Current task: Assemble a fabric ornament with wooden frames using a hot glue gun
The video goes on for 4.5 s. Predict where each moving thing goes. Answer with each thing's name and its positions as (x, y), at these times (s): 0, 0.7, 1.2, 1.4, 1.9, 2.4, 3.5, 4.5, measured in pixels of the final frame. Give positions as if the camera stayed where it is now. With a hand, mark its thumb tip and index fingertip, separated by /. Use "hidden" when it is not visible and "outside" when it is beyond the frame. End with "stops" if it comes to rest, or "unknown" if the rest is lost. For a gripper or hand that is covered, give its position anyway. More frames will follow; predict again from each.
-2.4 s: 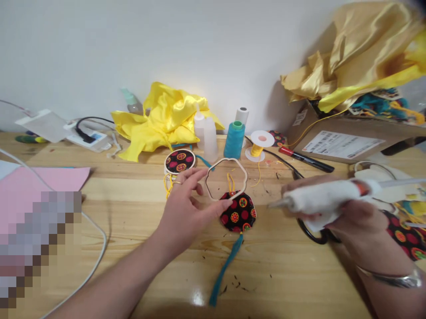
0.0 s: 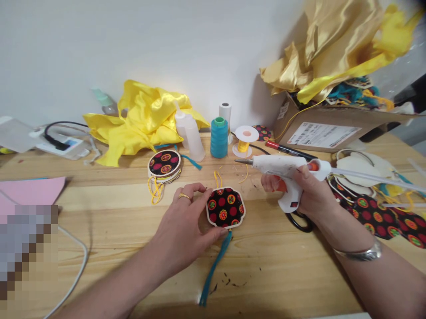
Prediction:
white hot glue gun: (288, 171) (269, 176) (263, 178) (263, 178) (262, 179) stops
right hand: (298, 169)/(277, 184) (257, 188)/(246, 181) (255, 190)/(240, 182) (254, 189)/(239, 181) (253, 190)/(238, 181) stops

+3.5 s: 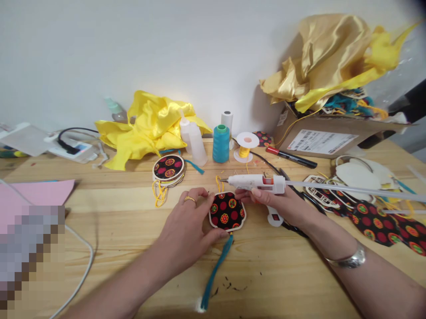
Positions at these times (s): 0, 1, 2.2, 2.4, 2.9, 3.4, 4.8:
white hot glue gun: (260, 183) (260, 183) (259, 183) (260, 183) (260, 183) (263, 181) (275, 171)
left hand: (226, 228)/(219, 196) (224, 227)/(218, 195) (227, 225)/(220, 198) (228, 225)/(220, 199) (228, 225)/(220, 199) (227, 223)/(222, 198) (235, 223)/(242, 203)
right hand: (252, 193)/(238, 185) (252, 192)/(239, 185) (252, 191)/(238, 185) (251, 191)/(238, 185) (252, 192)/(238, 186) (255, 190)/(241, 185) (268, 176)/(254, 171)

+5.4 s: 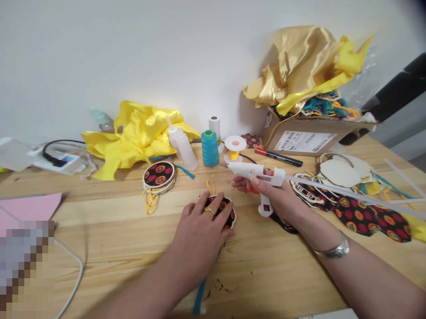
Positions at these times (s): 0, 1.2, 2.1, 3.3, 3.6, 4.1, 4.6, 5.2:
white hot glue gun: (258, 175) (275, 159) (257, 177) (253, 174) stops
scalloped wooden frame: (221, 214) (220, 213) (210, 214) (210, 214) (210, 214) (207, 208) (211, 211) (217, 214)
black patterned fabric ornament with teal tassel: (221, 214) (221, 214) (221, 214) (212, 213) (212, 213) (210, 207) (213, 209) (219, 213)
left hand: (229, 225)/(232, 206) (227, 224)/(233, 206) (192, 191)/(192, 171) (194, 203)/(199, 198) (195, 204)/(200, 201) (198, 193)/(209, 189) (206, 194)/(213, 186) (213, 202)/(221, 189)
right hand: (251, 179)/(239, 174) (263, 163)/(258, 167) (263, 175)/(269, 175) (205, 231)/(212, 185) (205, 223)/(213, 185) (206, 221)/(221, 174) (217, 195)/(216, 179) (224, 193)/(220, 201)

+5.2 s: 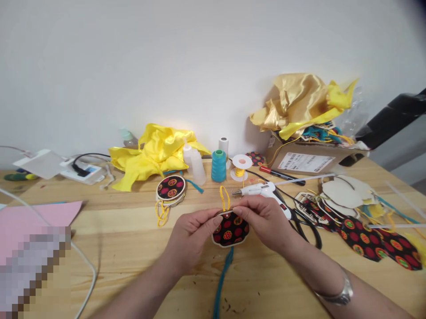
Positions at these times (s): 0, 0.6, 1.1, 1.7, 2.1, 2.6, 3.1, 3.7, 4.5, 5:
scalloped wooden frame: (230, 228) (231, 235) (229, 236) (223, 228) (225, 224) (231, 214) (230, 214) (231, 217) (228, 218) (226, 214)
black patterned fabric ornament with teal tassel: (230, 228) (231, 235) (229, 236) (223, 228) (225, 224) (231, 214) (230, 214) (231, 217) (228, 218) (226, 214)
left hand: (225, 216)/(232, 205) (226, 217)/(233, 211) (225, 216)/(229, 213) (218, 209)/(224, 207) (218, 208)/(226, 204) (220, 212)/(226, 212) (219, 211)/(225, 205) (222, 218)/(224, 194) (220, 218)/(221, 196) (218, 214)/(219, 192)
right hand: (235, 208)/(230, 216) (231, 210)/(234, 221) (230, 210)/(230, 219) (231, 210)/(237, 224) (232, 208)/(237, 221) (238, 198)/(244, 211) (238, 198)/(244, 212) (238, 200)/(245, 215) (237, 200)/(242, 215) (237, 199)/(240, 214)

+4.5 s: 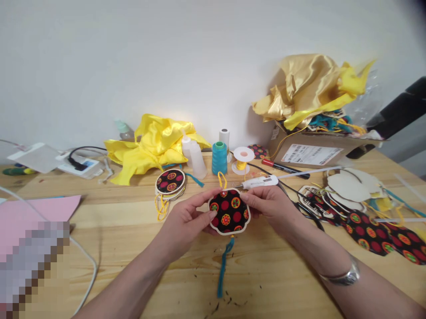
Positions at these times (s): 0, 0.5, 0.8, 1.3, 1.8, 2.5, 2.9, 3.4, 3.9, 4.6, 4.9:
scalloped wooden frame: (229, 212) (226, 208) (227, 209) (224, 203) (217, 215) (216, 215) (223, 204) (226, 197) (221, 194) (212, 185) (210, 185)
black patterned fabric ornament with teal tassel: (229, 212) (226, 208) (227, 209) (224, 203) (217, 215) (216, 215) (223, 204) (226, 197) (221, 194) (212, 185) (211, 185)
left hand: (220, 212)/(222, 189) (219, 208)/(219, 186) (218, 207)/(217, 182) (223, 211)/(210, 176) (212, 196)/(219, 195) (209, 202)/(214, 198) (205, 193)/(217, 192) (220, 205)/(224, 202) (215, 202)/(217, 200) (205, 198)/(205, 194) (204, 197)/(204, 193)
right hand: (238, 194)/(243, 209) (239, 193)/(241, 208) (237, 196)/(244, 209) (236, 194)/(242, 207) (229, 206)/(235, 217) (231, 213)/(236, 222) (236, 195)/(242, 207) (238, 190)/(244, 203) (245, 182)/(234, 201) (267, 192)/(276, 195) (273, 192)/(276, 199)

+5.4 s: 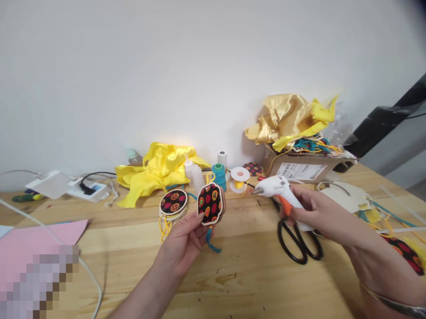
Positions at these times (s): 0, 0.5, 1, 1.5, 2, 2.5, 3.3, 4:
white hot glue gun: (280, 191) (277, 185) (284, 193) (277, 204) (272, 208) (271, 208) (269, 212) (278, 195)
scalloped wooden frame: (210, 205) (209, 205) (209, 206) (210, 204) (210, 204) (211, 205) (210, 204) (227, 218)
black patterned fabric ornament with teal tassel: (210, 205) (209, 205) (210, 206) (210, 204) (210, 204) (212, 205) (211, 204) (227, 218)
left hand: (206, 215)/(205, 208) (205, 217)/(204, 209) (204, 217)/(206, 208) (205, 214)/(205, 207) (205, 213)/(205, 207) (207, 214)/(207, 209) (205, 214)/(205, 206) (221, 225)/(224, 221)
right hand: (286, 212)/(280, 207) (285, 190)/(273, 190) (272, 220)/(266, 201) (267, 214)/(268, 220) (259, 220)/(275, 228) (258, 219)/(275, 227) (257, 224)/(277, 230) (253, 208)/(256, 209)

